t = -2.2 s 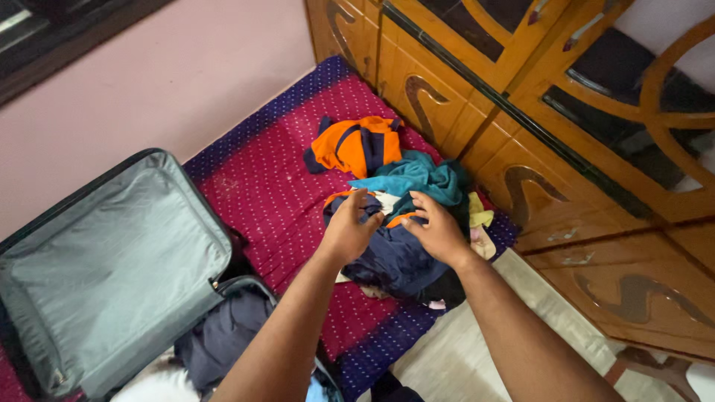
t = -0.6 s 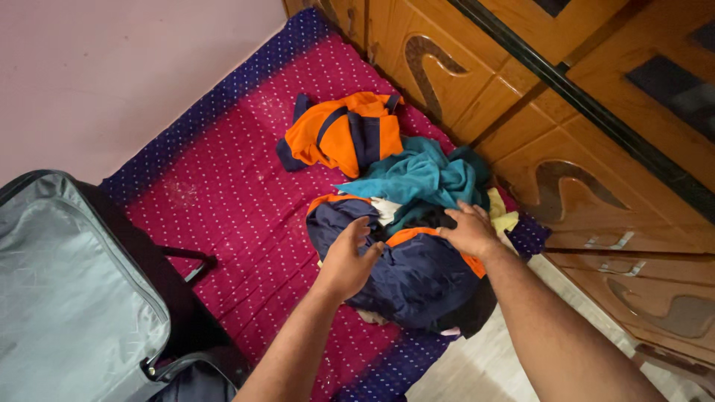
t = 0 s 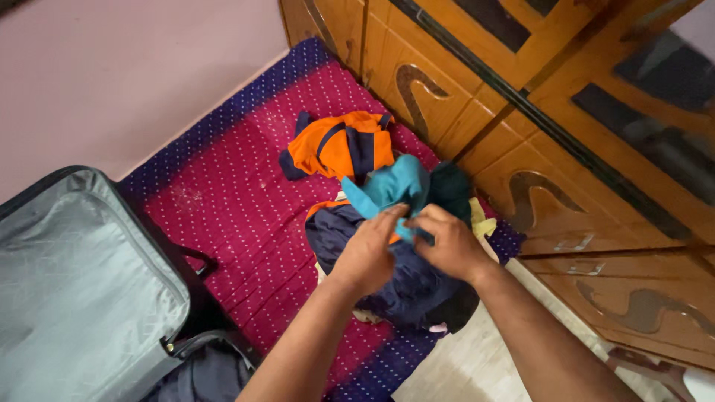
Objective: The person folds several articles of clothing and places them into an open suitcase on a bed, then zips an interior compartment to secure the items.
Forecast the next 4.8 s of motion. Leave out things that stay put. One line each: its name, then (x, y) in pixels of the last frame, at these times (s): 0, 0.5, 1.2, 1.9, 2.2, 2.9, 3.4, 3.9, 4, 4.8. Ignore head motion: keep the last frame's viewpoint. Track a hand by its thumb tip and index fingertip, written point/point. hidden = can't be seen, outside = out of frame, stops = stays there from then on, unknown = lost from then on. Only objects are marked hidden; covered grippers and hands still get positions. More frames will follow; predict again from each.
teal towel: (393, 192) (398, 276) outside outside outside outside outside outside outside outside
left hand: (384, 252)/(403, 206) (372, 305)/(370, 290) outside outside outside outside outside outside outside outside
right hand: (415, 240)/(407, 226) (398, 320)/(384, 301) outside/(428, 398) outside outside outside outside outside outside outside

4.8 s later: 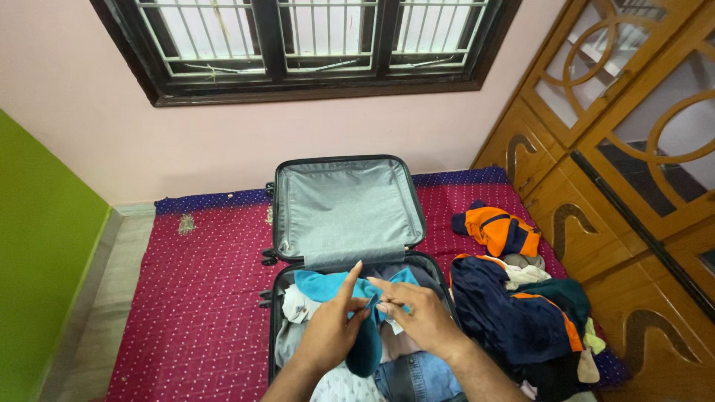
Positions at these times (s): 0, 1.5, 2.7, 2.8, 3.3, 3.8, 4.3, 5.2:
teal towel: (357, 307) (369, 269) (357, 283) (357, 294) (361, 327) (361, 305) stops
left hand: (366, 315)/(355, 264) (332, 243)/(323, 226) (323, 325)/(323, 314) (327, 344)/(327, 337) (327, 400)/(333, 394) (326, 306)/(325, 302) (332, 298)/(329, 282) (339, 337)/(330, 336)
right hand: (379, 309)/(372, 283) (435, 214)/(432, 209) (408, 313)/(403, 311) (408, 327)/(406, 325) (410, 365)/(411, 363) (405, 291)/(407, 287) (389, 282)/(388, 268) (395, 328)/(403, 309)

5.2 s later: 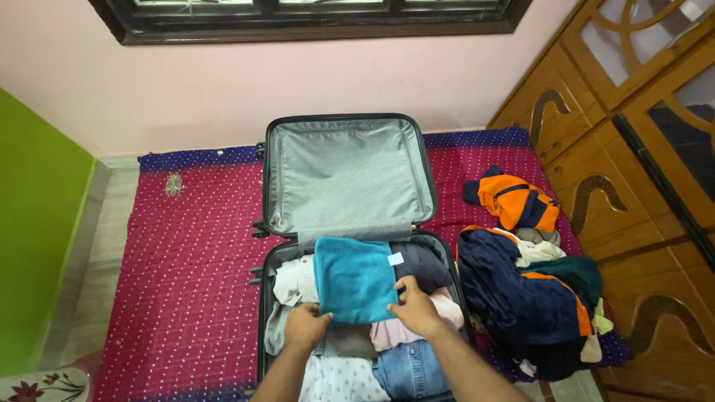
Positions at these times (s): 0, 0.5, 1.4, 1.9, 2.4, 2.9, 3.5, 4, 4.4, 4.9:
teal towel: (356, 279) (356, 302) (361, 317) (361, 315) (363, 319) (371, 313) (371, 310) stops
left hand: (330, 315)/(320, 313) (325, 342)/(329, 332) (329, 318)/(322, 310) (335, 319)/(315, 297) (337, 312)/(332, 299) (363, 288)/(352, 257) (362, 343)/(375, 308) (395, 319)/(397, 295) (447, 331)/(444, 287) (439, 304)/(440, 293)
right hand: (390, 308)/(400, 288) (399, 331)/(393, 325) (397, 312)/(398, 307) (391, 319)/(400, 293) (390, 335)/(391, 311) (391, 352)/(397, 340) (385, 355)/(389, 331) (449, 291)/(446, 282) (441, 299)/(440, 272) (460, 303)/(442, 283)

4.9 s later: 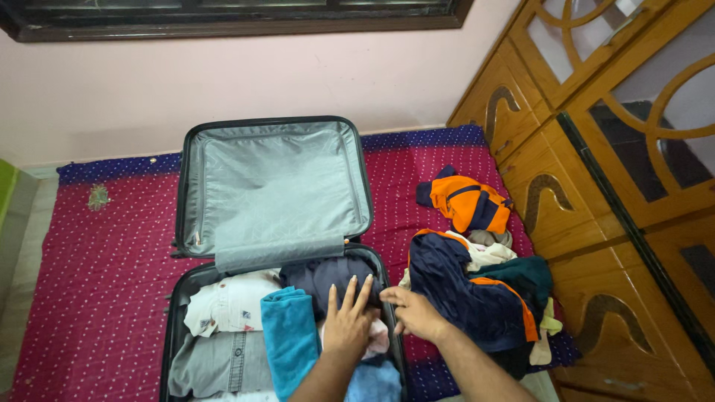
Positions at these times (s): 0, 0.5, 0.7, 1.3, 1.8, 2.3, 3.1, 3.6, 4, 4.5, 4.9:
grey suitcase strap with buckle: hidden hidden hidden hidden (391, 305) (382, 319) (357, 330) (350, 332) (338, 331) stops
left hand: (375, 321)/(376, 308) (357, 320)/(353, 315) (356, 321)/(354, 317) (352, 324)/(351, 318) (353, 337)/(361, 316) (383, 349)/(380, 323) (338, 325)/(341, 329) (335, 330)/(329, 340) (296, 328)/(294, 329) (235, 354)/(215, 339) (212, 357)/(215, 347)
right hand: (399, 316)/(383, 294) (390, 334)/(381, 323) (387, 326)/(384, 318) (374, 320)/(368, 319) (406, 297)/(401, 294) (408, 296)/(394, 280) (351, 345)/(341, 324) (348, 352)/(338, 321) (338, 346)/(335, 322) stops

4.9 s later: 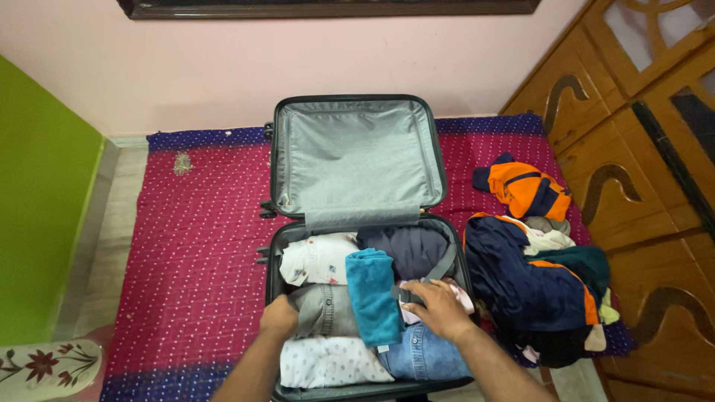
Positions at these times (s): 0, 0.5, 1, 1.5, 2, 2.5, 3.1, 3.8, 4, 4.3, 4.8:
grey suitcase strap with buckle: (408, 294) (410, 294) (411, 292) (411, 291) (411, 289) (410, 287) (407, 288) (387, 289) (385, 287) (387, 287) (398, 285)
grey suitcase strap with buckle: hidden hidden hidden hidden (255, 269) (266, 261) (319, 282) (354, 290) (354, 292) (349, 286) (330, 288)
left hand: (288, 310)/(288, 302) (290, 304)/(291, 307) (272, 306)/(279, 298) (271, 310)/(270, 298) (252, 315)/(254, 303) (271, 301)/(271, 296) (335, 285)/(333, 290) (359, 291)/(357, 297) (353, 294)/(354, 293) (346, 297)/(350, 290) (339, 302)/(343, 293)
right hand: (406, 306)/(404, 286) (407, 307)/(406, 287) (407, 304)/(409, 284) (408, 302)/(412, 282) (407, 301)/(411, 282) (406, 299)/(410, 279) (404, 301)/(405, 281) (380, 304)/(381, 283) (382, 303)/(384, 285) (385, 303)/(387, 283) (395, 298)/(398, 281)

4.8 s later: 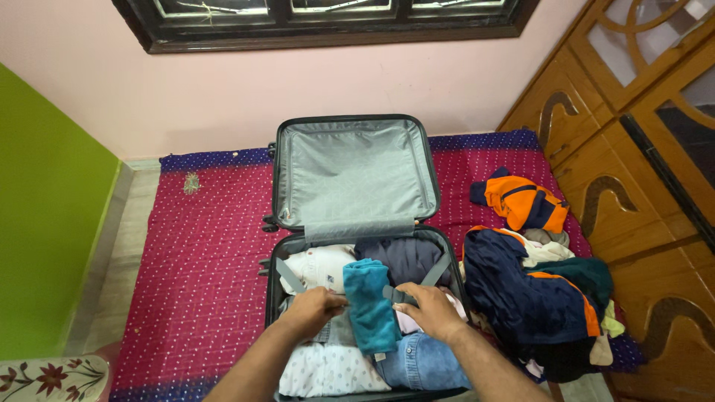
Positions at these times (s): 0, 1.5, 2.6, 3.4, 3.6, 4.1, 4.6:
grey suitcase strap with buckle: (399, 295) (383, 303) (389, 296) (394, 299) (387, 304) stops
grey suitcase strap with buckle: (333, 299) (358, 305) (345, 298) (346, 301) (352, 304) stops
left hand: (342, 312)/(346, 304) (359, 329)/(353, 256) (358, 318)/(362, 297) (356, 354)/(361, 311) (367, 340)/(363, 301) (357, 293)/(345, 262) (337, 267)/(320, 241)
right hand: (396, 307)/(398, 290) (377, 316)/(371, 299) (382, 310)/(376, 295) (391, 335)/(382, 313) (387, 315)/(385, 300) (382, 284)/(382, 271) (362, 265)/(364, 251)

